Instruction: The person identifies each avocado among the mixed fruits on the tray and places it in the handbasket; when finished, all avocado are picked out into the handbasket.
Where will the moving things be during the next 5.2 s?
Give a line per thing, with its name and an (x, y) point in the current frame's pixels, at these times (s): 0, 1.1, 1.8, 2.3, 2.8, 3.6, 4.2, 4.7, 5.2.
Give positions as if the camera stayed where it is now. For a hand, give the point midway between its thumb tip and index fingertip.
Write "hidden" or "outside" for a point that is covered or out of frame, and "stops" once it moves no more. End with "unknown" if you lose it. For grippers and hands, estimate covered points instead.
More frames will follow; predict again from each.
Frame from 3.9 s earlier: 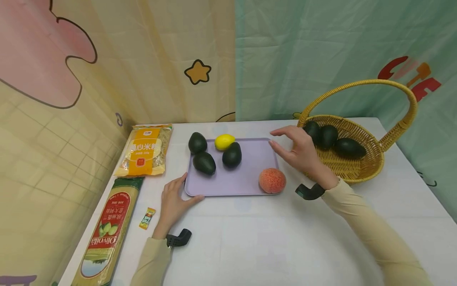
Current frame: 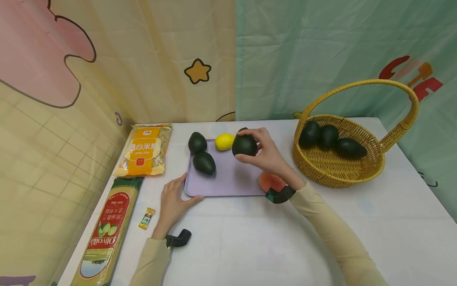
dark green avocado: (245, 145) (315, 131) (350, 146) (348, 159) (347, 165) (352, 167) stops
right hand: (236, 146) (312, 128) (345, 143) (344, 156) (344, 158) (348, 154) (351, 142) (322, 143) (261, 156)

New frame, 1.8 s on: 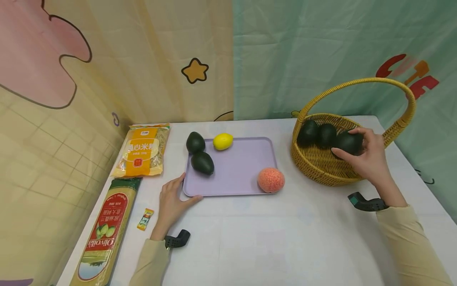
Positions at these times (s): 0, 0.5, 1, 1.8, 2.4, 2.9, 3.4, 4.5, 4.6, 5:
dark green avocado: (348, 145) (346, 158) (345, 163) (350, 165) stops
right hand: (343, 142) (342, 154) (342, 157) (346, 153) (349, 141) (320, 142) (259, 156) (196, 159) stops

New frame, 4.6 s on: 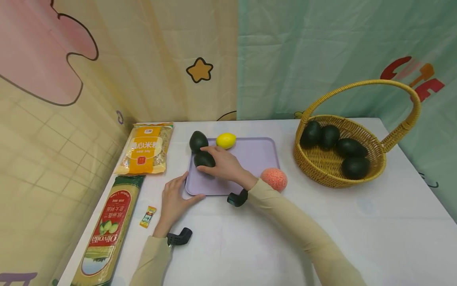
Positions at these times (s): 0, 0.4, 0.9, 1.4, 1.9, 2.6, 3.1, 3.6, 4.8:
dark green avocado: (205, 162) (204, 162) (205, 163) (209, 169) (214, 168) (233, 154) (272, 140) (324, 131) (335, 141)
right hand: (198, 159) (197, 161) (199, 163) (202, 169) (206, 167) (226, 152) (269, 136) (327, 125) (333, 140)

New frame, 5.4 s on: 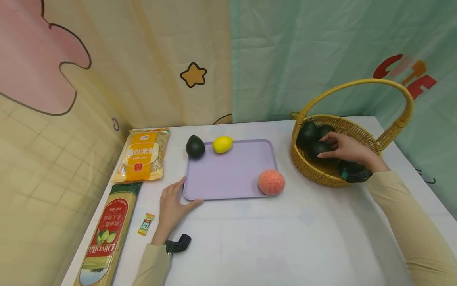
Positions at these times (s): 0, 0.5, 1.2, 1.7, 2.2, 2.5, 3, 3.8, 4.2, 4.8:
right hand: (319, 149) (323, 147) (327, 145) (331, 136) (337, 129) (334, 127) (294, 138) (217, 147) (199, 138) (188, 139)

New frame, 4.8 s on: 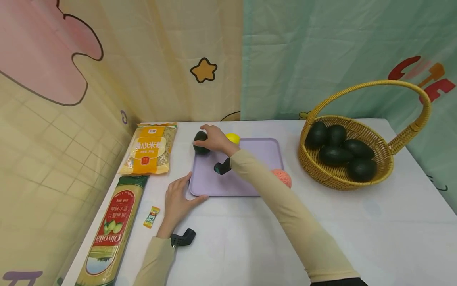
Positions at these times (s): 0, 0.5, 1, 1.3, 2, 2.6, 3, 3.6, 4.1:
dark green avocado: (202, 142) (202, 142) (201, 145) (201, 149) (200, 152) (205, 132) (228, 116) (284, 114) (332, 126)
right hand: (195, 135) (195, 138) (194, 141) (193, 147) (190, 149) (196, 126) (225, 110) (287, 109) (338, 119)

